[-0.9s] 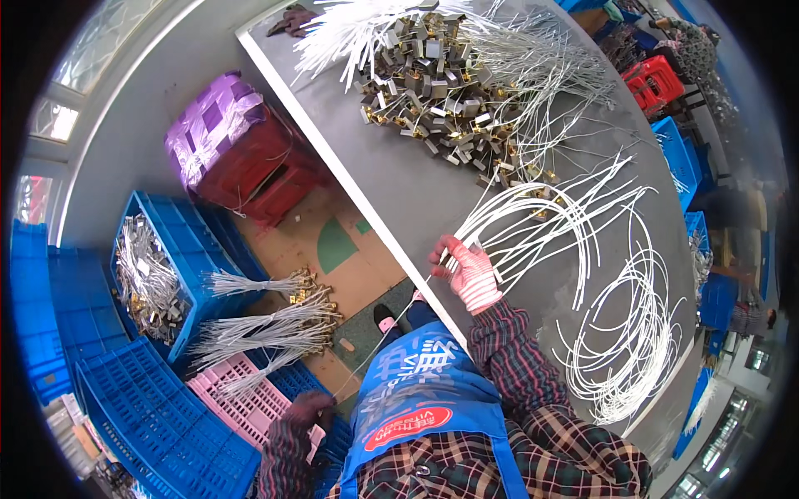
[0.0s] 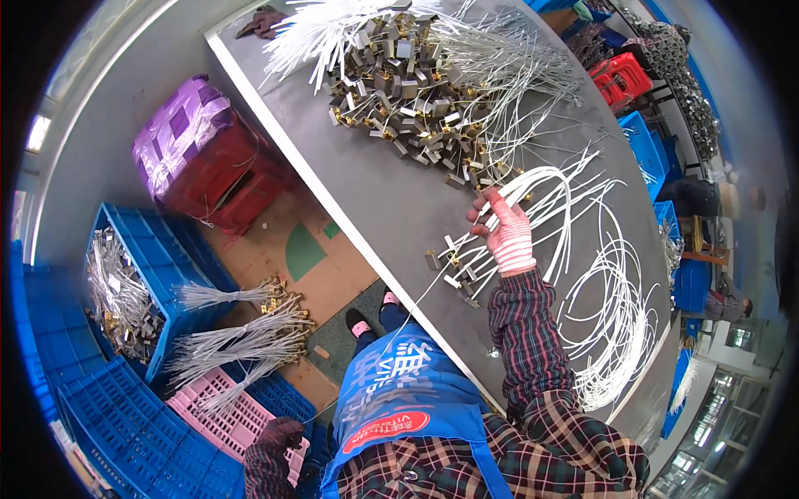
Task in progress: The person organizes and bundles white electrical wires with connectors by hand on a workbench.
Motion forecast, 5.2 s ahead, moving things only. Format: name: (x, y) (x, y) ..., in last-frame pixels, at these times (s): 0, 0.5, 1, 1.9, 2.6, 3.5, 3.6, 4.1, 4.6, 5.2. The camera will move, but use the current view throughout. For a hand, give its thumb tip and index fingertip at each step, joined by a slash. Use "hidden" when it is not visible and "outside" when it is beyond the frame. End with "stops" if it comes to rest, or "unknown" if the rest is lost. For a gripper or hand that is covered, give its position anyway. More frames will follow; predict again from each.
bunch of white sleeving tubes: (543, 175) (531, 217) (563, 227) (605, 214) (569, 230) (606, 248) (625, 267) (589, 213) (573, 195) (542, 195)
white wire with metal connector: (404, 321) (427, 346) (454, 318) (489, 287) (473, 294) (544, 254) (551, 230) (507, 210) stops
white wire with metal connector: hidden hidden hidden hidden hidden hidden hidden hidden (493, 136) (470, 224)
left hand: (299, 426)/(299, 431) (316, 439)/(316, 443) (325, 389)/(327, 395) (403, 337)/(403, 327) (399, 357)/(405, 353) (462, 269)/(459, 263) (463, 262)/(457, 248) (476, 229)/(474, 210) (466, 199)/(461, 182) (429, 296)/(433, 302)
right hand: (495, 193)/(487, 191) (469, 284)/(456, 280) (511, 269)/(500, 266) (577, 209)/(570, 206) (521, 256)/(509, 248) (571, 269)/(559, 264) (594, 267)/(584, 261) (550, 244)/(534, 241) (522, 224)/(510, 219) (462, 248)/(442, 249)

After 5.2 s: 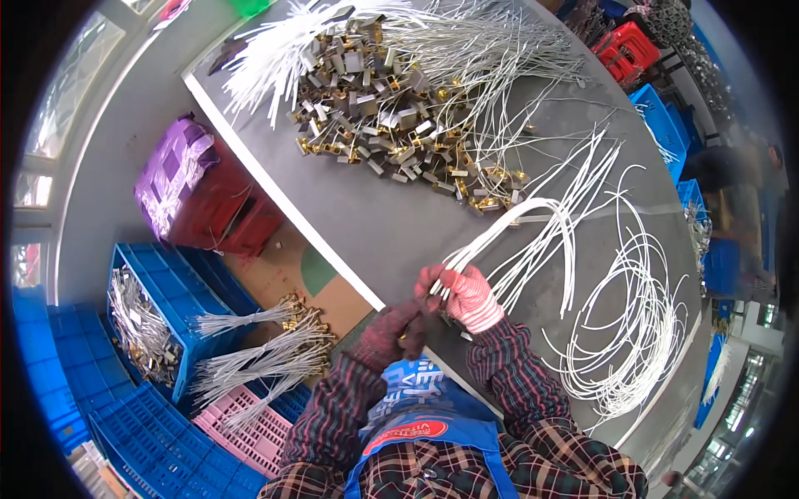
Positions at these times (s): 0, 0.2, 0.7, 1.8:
bunch of white sleeving tubes: (539, 203) (547, 207) (601, 209) (557, 254)
white wire with metal connector: (459, 243) (434, 311) (432, 337) (437, 386)
left hand: (420, 323)/(425, 329) (358, 393)/(350, 403) (325, 426)/(321, 436) (340, 449)/(337, 459)
right hand: (448, 274)/(430, 273) (476, 266)/(458, 268) (538, 221)/(526, 213) (485, 326)/(476, 322)

